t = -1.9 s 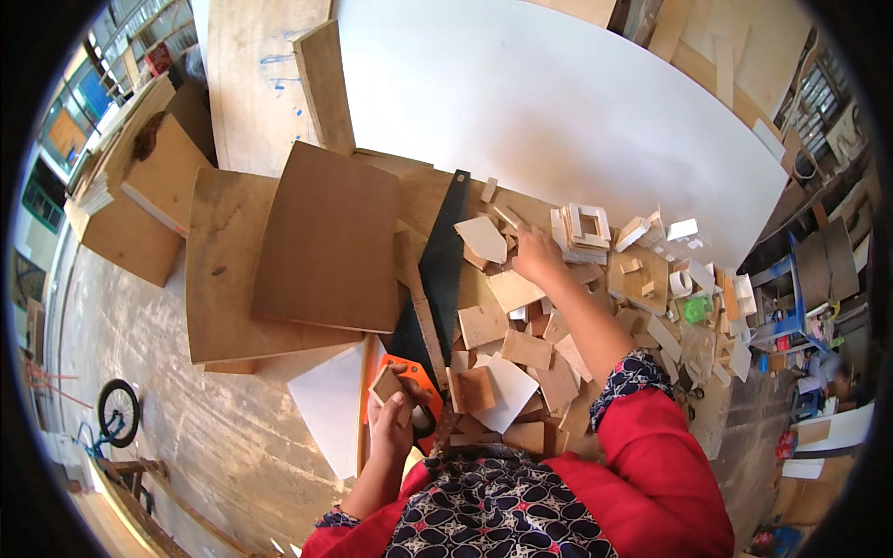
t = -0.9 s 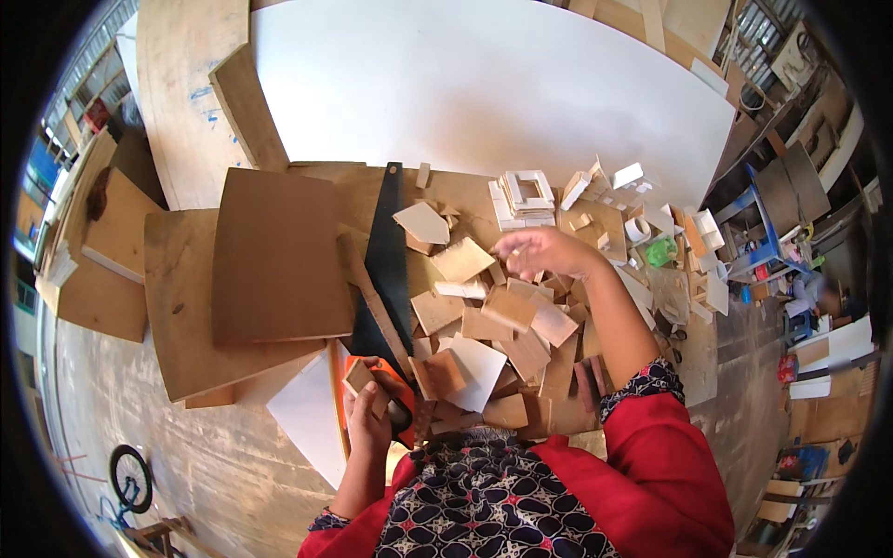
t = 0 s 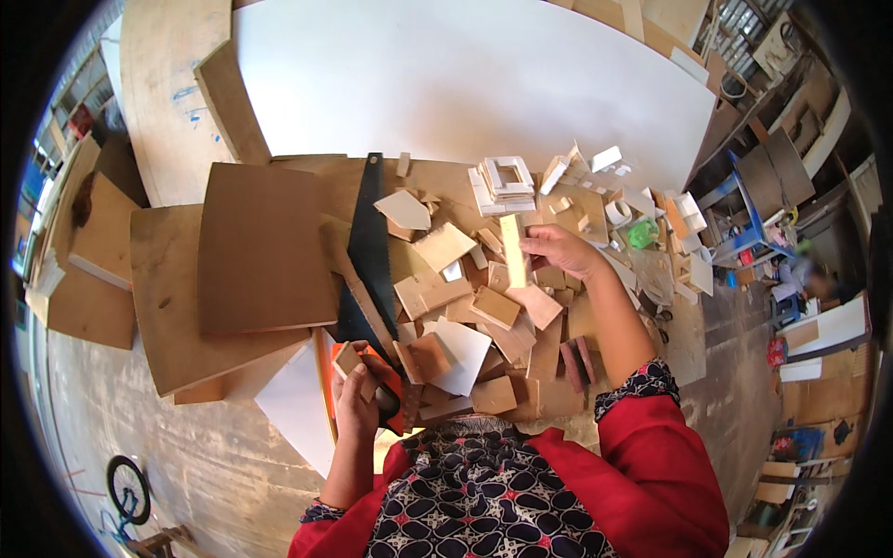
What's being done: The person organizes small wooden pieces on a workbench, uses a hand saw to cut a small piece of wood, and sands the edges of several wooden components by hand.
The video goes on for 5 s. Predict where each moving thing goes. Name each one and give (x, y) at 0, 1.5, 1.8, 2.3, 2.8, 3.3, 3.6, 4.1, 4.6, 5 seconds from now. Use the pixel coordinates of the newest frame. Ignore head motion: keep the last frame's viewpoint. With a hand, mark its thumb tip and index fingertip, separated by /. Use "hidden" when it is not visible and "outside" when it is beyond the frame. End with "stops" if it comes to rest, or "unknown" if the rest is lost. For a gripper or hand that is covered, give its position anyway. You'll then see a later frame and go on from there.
small rectangular wood block: (353, 368) (378, 386) (462, 401) (490, 423) (512, 405) (507, 422) (507, 422) (488, 373) (547, 359) (547, 359)
thin pinkish plywood rectangle: (534, 304) (534, 293) (522, 277) (545, 281) (618, 280) (607, 306) (595, 321) (580, 345) (588, 374) (550, 353)
narrow pale wood slat: (512, 250) (573, 268) stops
left hand: (359, 368)/(361, 345) (387, 383)/(385, 354) (481, 398)/(469, 371) (507, 420)/(495, 394) (538, 404)/(523, 377) (520, 417)/(515, 392) (516, 416)/(514, 395) (512, 370)/(503, 353) (627, 405)/(603, 333) (599, 379)/(570, 326)
right hand: (520, 240)/(511, 248) (536, 330)/(538, 288) (531, 324)/(532, 291) (584, 280)/(572, 286) (659, 286)/(646, 292) (650, 311)/(635, 316) (636, 325)/(625, 330) (612, 336)/(610, 332) (599, 360)/(598, 355) (599, 333)/(598, 308)

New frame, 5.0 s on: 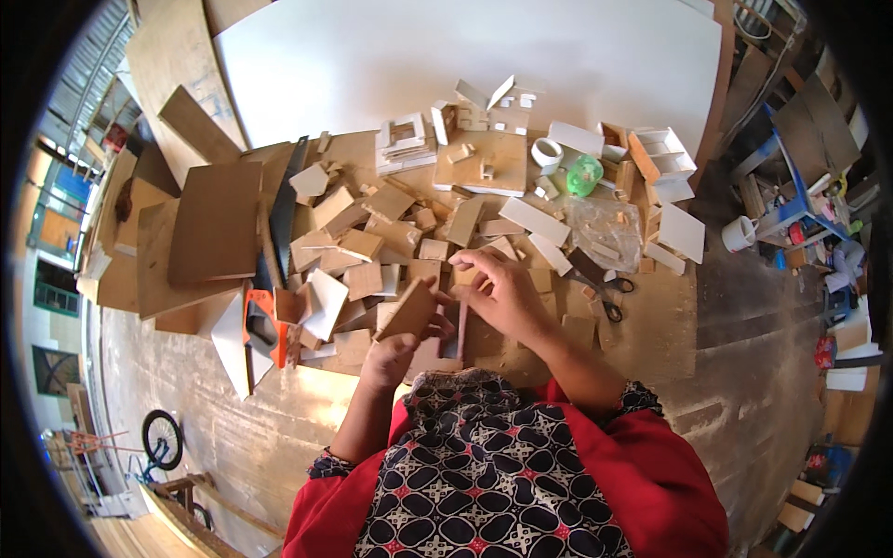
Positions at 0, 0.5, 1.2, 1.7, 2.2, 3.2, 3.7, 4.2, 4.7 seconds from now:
thin pinkish plywood rectangle: (406, 311) (347, 339) (409, 338) (419, 315) (424, 320) (445, 340) (452, 354) (456, 356) (403, 404)
dark reddish sandpaper block: (455, 332) (444, 335) (408, 311) (409, 338) (425, 317) (432, 363) (475, 327) (466, 358) (382, 468)
left hand: (411, 343)/(429, 283) (347, 362)/(362, 307) (433, 361)/(423, 297) (436, 361)/(437, 308) (440, 356)/(447, 302) (463, 382)/(467, 354) (472, 376)/(481, 347) (470, 374)/(482, 344) (429, 432)/(406, 386)
right hand: (463, 294)/(457, 263) (463, 331)/(449, 323) (422, 322)/(410, 290) (426, 344)/(405, 321) (433, 333)/(417, 309) (449, 362)/(437, 340) (476, 342)/(471, 311) (482, 354)/(477, 327) (405, 455)/(384, 446)

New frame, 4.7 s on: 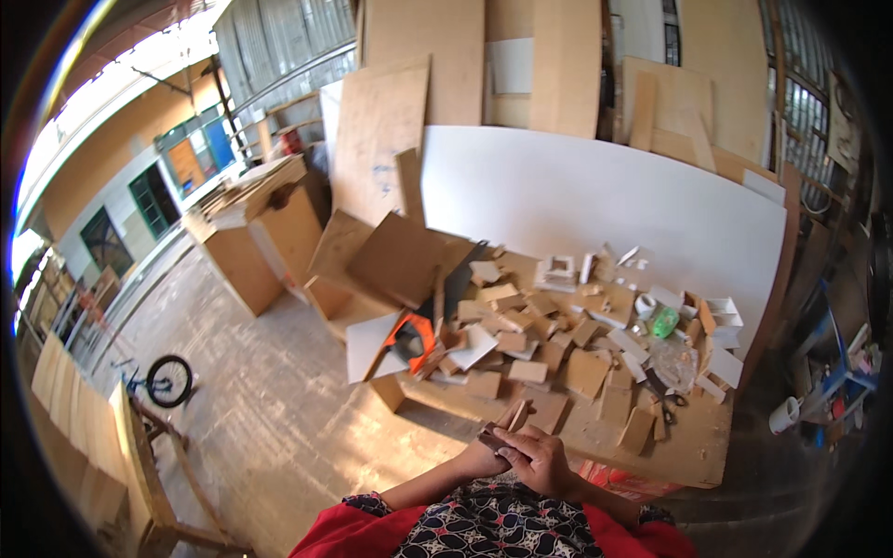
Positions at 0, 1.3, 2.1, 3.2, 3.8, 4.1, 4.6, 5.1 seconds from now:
thin pinkish plywood rectangle: (515, 418) (453, 471) (517, 432) (512, 401) (501, 409) (502, 409) (502, 410) (504, 417)
dark reddish sandpaper block: (495, 441) (438, 490) (554, 428) (509, 435) (525, 412) (522, 416) (504, 436) (534, 404)
left hand: (519, 451)/(527, 403) (459, 497)/(466, 457) (499, 420)/(519, 401) (471, 400)/(506, 378) (458, 405)/(496, 374) (459, 409)/(503, 376) (456, 408)/(505, 384) (459, 412)/(505, 384)
right hand: (510, 444)/(505, 426) (450, 495)/(440, 478) (558, 432)/(560, 406) (530, 424)/(524, 407) (527, 410)/(528, 398) (522, 416)/(531, 408) (513, 430)/(520, 418) (524, 417)/(531, 405)

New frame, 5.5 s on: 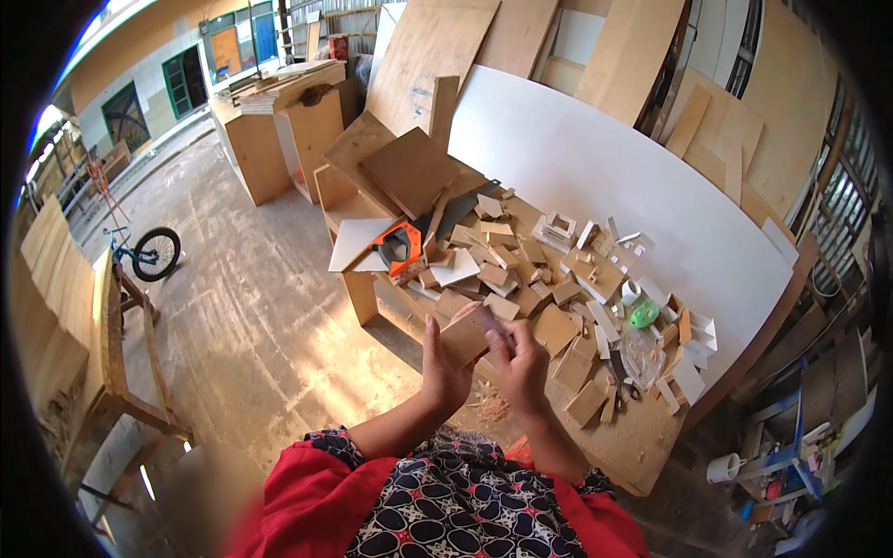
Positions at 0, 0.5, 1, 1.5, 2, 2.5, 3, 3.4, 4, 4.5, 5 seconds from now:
thin pinkish plywood rectangle: (466, 338) (473, 339) (451, 355) (454, 370) (465, 370) (461, 375) (466, 377) (466, 372) (476, 367) (501, 380) (497, 392)
dark reddish sandpaper block: (497, 331) (466, 356) (478, 350) (473, 365) (466, 377) (492, 379) (465, 392) (468, 382) (513, 362) (533, 354) (535, 364)
left hand: (425, 317)/(478, 305) (429, 320)/(483, 314) (420, 333)/(468, 328) (428, 346)/(469, 344) (433, 350)/(474, 353) (433, 353)/(474, 355) (436, 354)/(475, 359) (432, 353)/(473, 356) (459, 354)/(482, 342) (498, 394)/(510, 375) (493, 409)/(507, 383)
right hand: (483, 337)/(493, 332) (473, 353)/(483, 346) (473, 357)/(485, 351) (476, 373)/(487, 365) (471, 387)/(482, 380) (483, 380)/(494, 373) (469, 397)/(481, 388) (472, 391)/(484, 381) (514, 365)/(513, 362) (526, 371)/(520, 369) (524, 376)/(521, 369)

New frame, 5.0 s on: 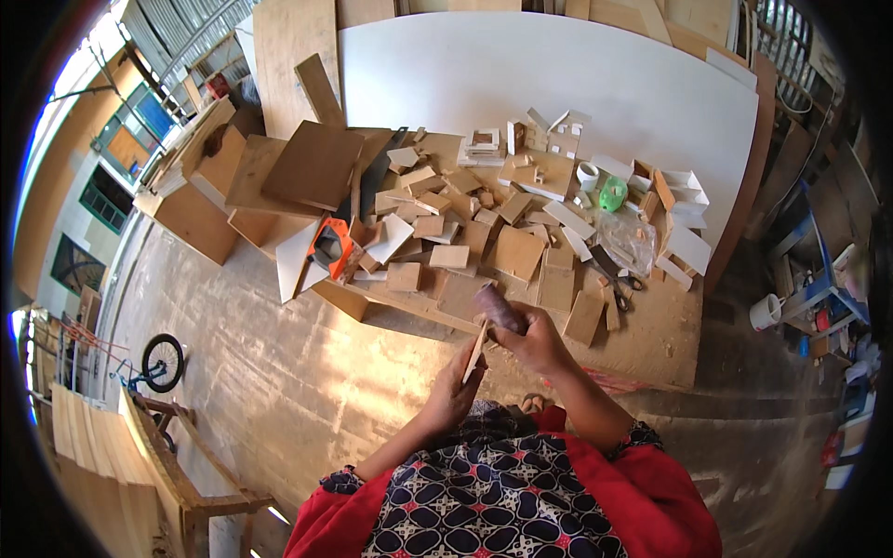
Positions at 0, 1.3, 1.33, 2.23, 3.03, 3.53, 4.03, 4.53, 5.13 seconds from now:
thin pinkish plywood rectangle: (476, 352) (467, 395) (469, 399) (470, 390) (426, 410) (397, 406) (379, 411) (365, 424) (354, 386)
dark reddish sandpaper block: (500, 308) (462, 367) (464, 370) (464, 372) (405, 399) (380, 381) (375, 374) (341, 408) (409, 341)
left hand: (480, 370)/(482, 338) (481, 411)/(484, 399) (482, 413)/(485, 401) (476, 405)/(480, 383) (439, 415)/(442, 394) (407, 423)/(405, 408) (389, 427)/(383, 417) (381, 429)/(376, 422) (347, 372)/(366, 365)
right hand: (492, 328)/(488, 320) (472, 374)/(463, 359) (473, 376)/(464, 361) (457, 377)/(444, 362) (401, 404)/(388, 388) (371, 393)/(363, 373) (369, 380)/(366, 365) (342, 421)/(332, 401) (398, 349)/(397, 330)

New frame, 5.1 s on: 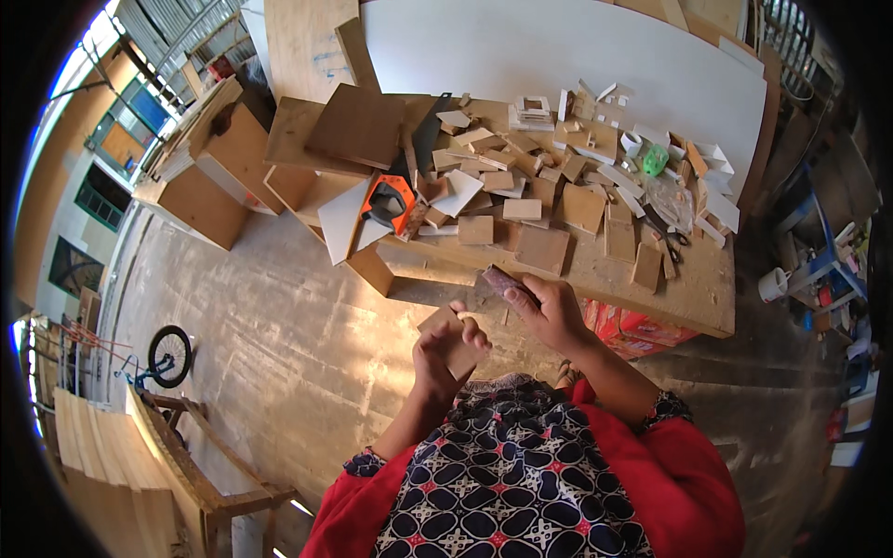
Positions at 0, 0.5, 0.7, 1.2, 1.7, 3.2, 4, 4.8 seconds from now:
thin pinkish plywood rectangle: (449, 342) (509, 293) (526, 287) (579, 270) (579, 264) (598, 269) (633, 259) (620, 247)
dark reddish sandpaper block: (508, 287) (548, 240) (548, 272) (607, 242) (591, 251) (575, 223) stops
left hand: (443, 326)/(461, 317) (490, 279)/(497, 274) (516, 270)/(525, 263) (563, 252)/(572, 246) (565, 242)/(572, 242) (576, 268)/(578, 279) (586, 267)/(589, 277) (613, 242)/(625, 238)
right hand: (505, 293)/(500, 275) (555, 254)/(553, 221) (565, 272)/(560, 245) (619, 256)/(613, 222) (607, 261)/(602, 235) (623, 269)/(615, 265) (655, 262)/(650, 256) (661, 251)/(658, 245)

